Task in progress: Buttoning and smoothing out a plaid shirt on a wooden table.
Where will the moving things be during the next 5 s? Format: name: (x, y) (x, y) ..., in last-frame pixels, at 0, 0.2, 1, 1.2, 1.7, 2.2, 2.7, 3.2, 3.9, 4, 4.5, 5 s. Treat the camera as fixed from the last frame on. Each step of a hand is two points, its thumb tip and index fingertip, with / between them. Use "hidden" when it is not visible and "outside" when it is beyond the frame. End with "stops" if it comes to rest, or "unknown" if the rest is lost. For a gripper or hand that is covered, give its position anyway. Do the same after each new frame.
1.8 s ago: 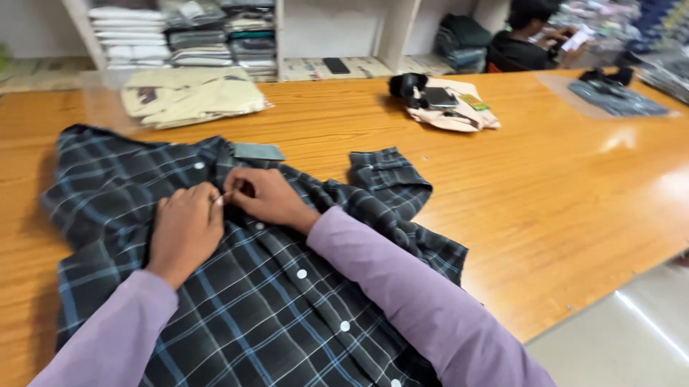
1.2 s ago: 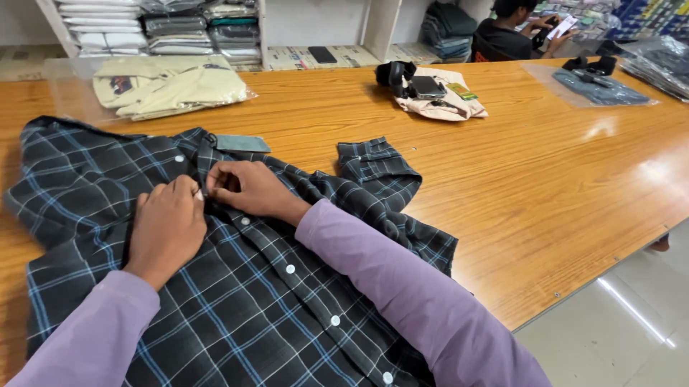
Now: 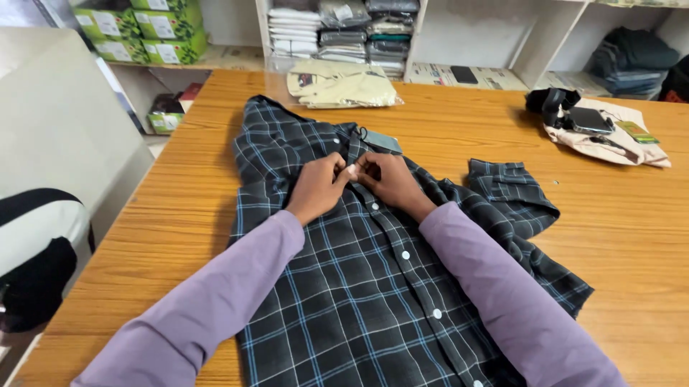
right hand: (351, 176)/(358, 172) (355, 180)/(360, 174) (359, 174)/(362, 174) (359, 172)/(362, 173) (358, 171)/(362, 172) (362, 169)/(365, 170) (355, 172)/(364, 173) (359, 169)/(365, 172) (359, 173)/(364, 172) (359, 178)/(363, 172) (354, 183)/(366, 186) (350, 191)/(375, 201)

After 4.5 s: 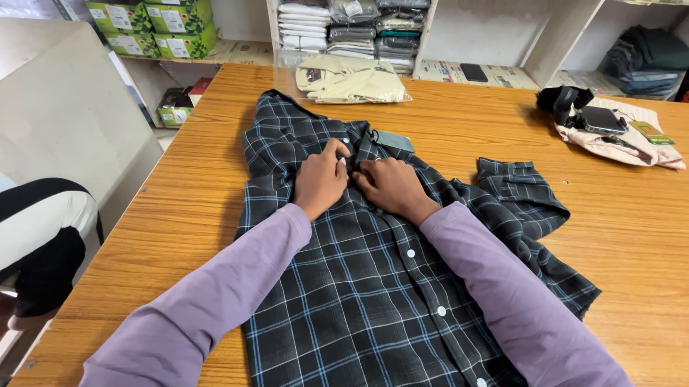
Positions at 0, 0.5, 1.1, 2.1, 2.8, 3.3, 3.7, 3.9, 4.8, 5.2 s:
left hand: (344, 162)/(342, 154) (355, 173)/(336, 175) (348, 172)/(335, 163) (350, 173)/(351, 156) (347, 159)/(337, 155) (342, 158)/(332, 159) (339, 152)/(328, 150) (342, 135)/(332, 137) (337, 138)/(328, 145) (326, 128)/(322, 141)
right hand: (356, 176)/(368, 179) (351, 184)/(377, 194) (368, 166)/(382, 170) (361, 164)/(379, 143) (346, 149)/(378, 137) (366, 134)/(371, 142) (375, 130)/(374, 140) (358, 143)/(361, 157) (356, 140)/(360, 118) (344, 149)/(350, 148)

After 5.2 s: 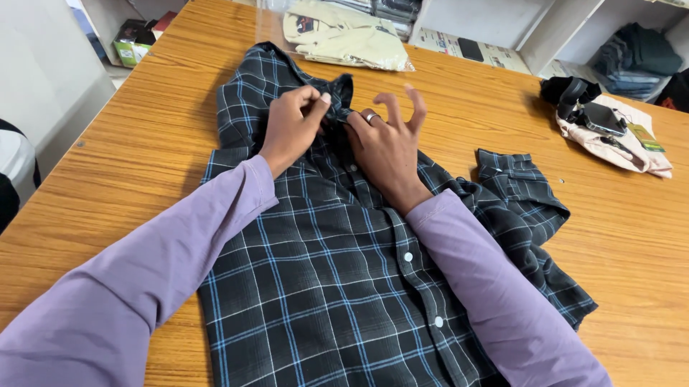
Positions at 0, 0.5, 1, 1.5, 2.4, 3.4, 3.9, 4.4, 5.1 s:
left hand: (329, 95)/(323, 110) (334, 97)/(324, 110) (338, 101)/(330, 114) (336, 97)/(332, 111) (342, 108)/(333, 112) (342, 106)/(334, 108) (342, 111)/(332, 111) (342, 109)/(333, 111) (334, 123)/(323, 122)
right hand: (349, 124)/(355, 123) (354, 127)/(350, 102) (337, 137)/(343, 117) (344, 118)/(350, 116) (347, 118)/(348, 108) (359, 121)/(360, 115) (351, 129)/(355, 116) (344, 122)/(348, 123) (380, 96)/(384, 100)

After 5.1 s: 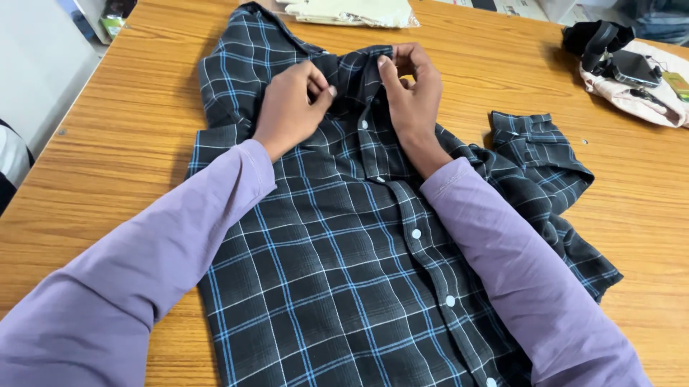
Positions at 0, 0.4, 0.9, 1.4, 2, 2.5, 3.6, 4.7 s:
left hand: (333, 90)/(321, 89) (321, 97)/(318, 87) (343, 88)/(333, 90) (338, 88)/(330, 91) (338, 93)/(333, 93) (336, 91)/(330, 93) (336, 91)/(332, 89) (337, 98)/(335, 93)
right hand: (383, 56)/(387, 61) (336, 105)/(337, 91) (364, 83)/(376, 75) (347, 96)/(352, 81) (347, 99)/(353, 87) (345, 101)/(351, 89) (343, 99)/(350, 81) (345, 98)/(354, 89)

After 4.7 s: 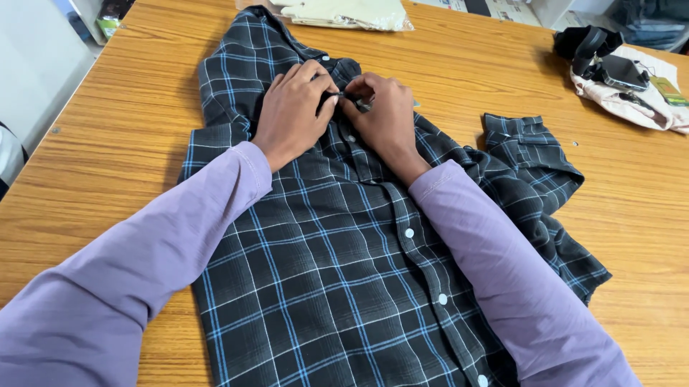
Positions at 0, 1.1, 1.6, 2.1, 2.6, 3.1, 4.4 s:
left hand: (334, 100)/(331, 95) (335, 100)/(328, 94) (329, 91)/(328, 92) (332, 85)/(325, 89) (332, 87)/(327, 89) (332, 92)/(330, 89) (333, 101)/(334, 94)

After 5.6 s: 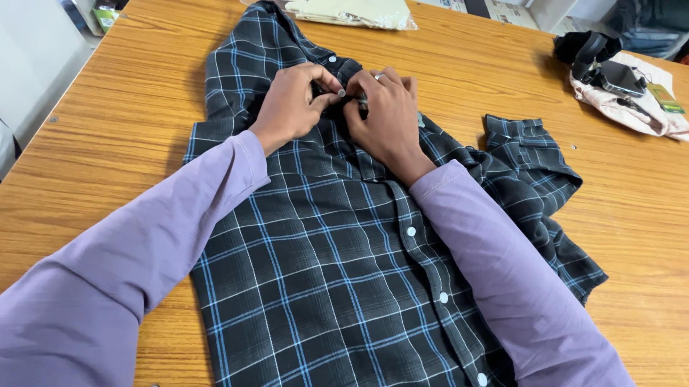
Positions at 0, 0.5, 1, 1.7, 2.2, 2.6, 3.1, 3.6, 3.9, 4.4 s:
left hand: (337, 101)/(334, 91) (338, 102)/(339, 92) (345, 107)/(338, 90) (342, 103)/(335, 89) (336, 101)/(319, 68) (338, 108)/(342, 69) (330, 104)/(321, 63) (332, 110)/(318, 34) (326, 104)/(300, 39) (296, 79)/(268, 39)
right hand: (352, 103)/(352, 93) (336, 96)/(356, 97) (345, 98)/(353, 98) (351, 92)/(359, 94) (345, 102)/(343, 56) (349, 98)/(342, 36) (350, 104)/(363, 63) (347, 116)/(355, 45) (345, 102)/(363, 39) (345, 149)/(353, 90)

